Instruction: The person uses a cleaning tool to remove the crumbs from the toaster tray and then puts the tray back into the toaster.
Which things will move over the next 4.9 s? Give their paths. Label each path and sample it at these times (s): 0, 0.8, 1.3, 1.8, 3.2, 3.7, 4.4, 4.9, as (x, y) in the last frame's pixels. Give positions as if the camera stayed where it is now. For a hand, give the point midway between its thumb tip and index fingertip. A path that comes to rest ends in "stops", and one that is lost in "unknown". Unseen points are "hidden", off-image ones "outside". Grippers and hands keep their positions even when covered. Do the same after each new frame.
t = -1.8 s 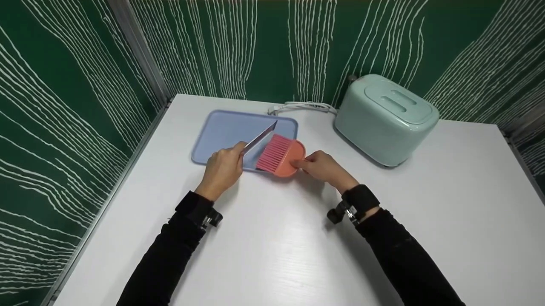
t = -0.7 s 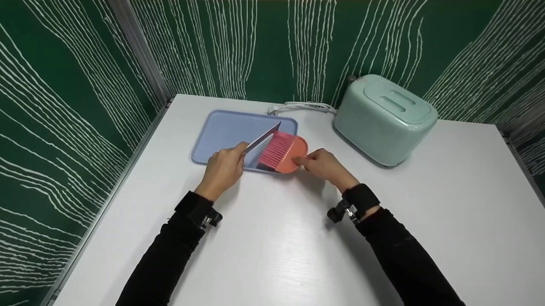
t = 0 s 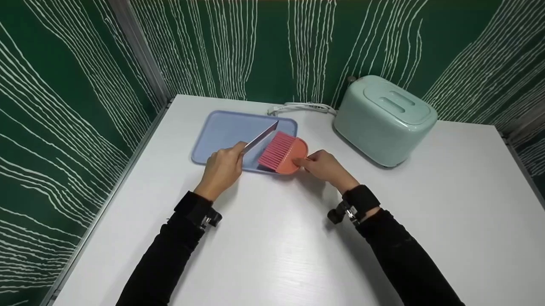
orange hand brush with pink bristles: (288, 155) (267, 174) (272, 170) (282, 160) (313, 154) (329, 156) (336, 163) (336, 164)
right hand: (313, 166) (294, 182) (297, 178) (307, 170) (334, 165) (346, 166) (355, 168) (353, 171)

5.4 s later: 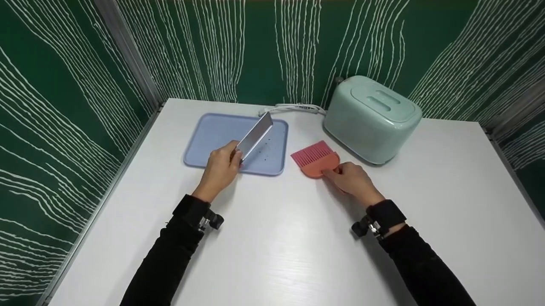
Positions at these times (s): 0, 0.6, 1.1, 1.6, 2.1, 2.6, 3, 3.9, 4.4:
orange hand brush with pink bristles: (318, 162) (317, 164) (317, 164) (331, 162) stops
metal toaster crumb tray: (255, 136) (256, 135) (258, 135) (264, 135) (280, 136) (301, 136) (305, 136) (323, 138) (347, 143)
left hand: (254, 149) (258, 147) (262, 146) (270, 147) (290, 147) (314, 148) (317, 147) (336, 150) (344, 139)
right hand: (342, 174) (340, 177) (339, 180) (333, 171) (326, 164) (321, 158) (319, 155) (340, 157) (366, 161)

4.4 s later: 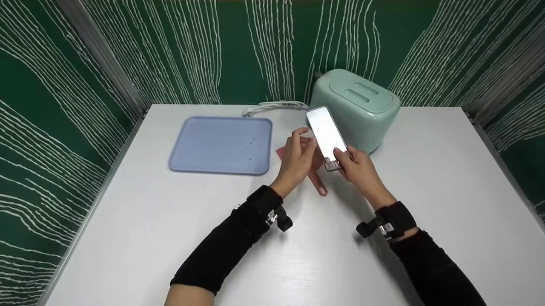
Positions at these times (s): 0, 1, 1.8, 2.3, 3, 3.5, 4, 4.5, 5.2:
metal toaster crumb tray: (328, 137) (367, 162) (400, 178) (400, 170) (391, 161) (388, 159) (385, 156) (382, 154) (379, 152)
left hand: (323, 133) (381, 118) (392, 116) stops
right hand: (347, 154) (383, 172) (430, 194) (427, 183) (414, 171) (411, 167) (411, 163) (402, 161) (393, 158)

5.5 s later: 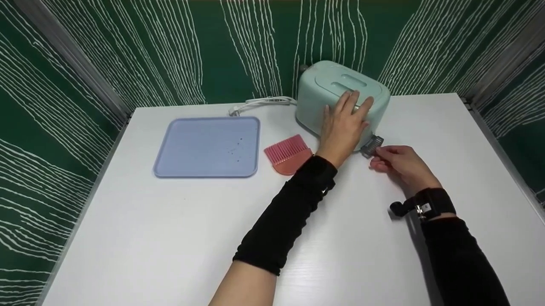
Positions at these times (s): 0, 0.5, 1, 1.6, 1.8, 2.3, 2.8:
right hand: (385, 151) (382, 149) (380, 148) (379, 148) stops

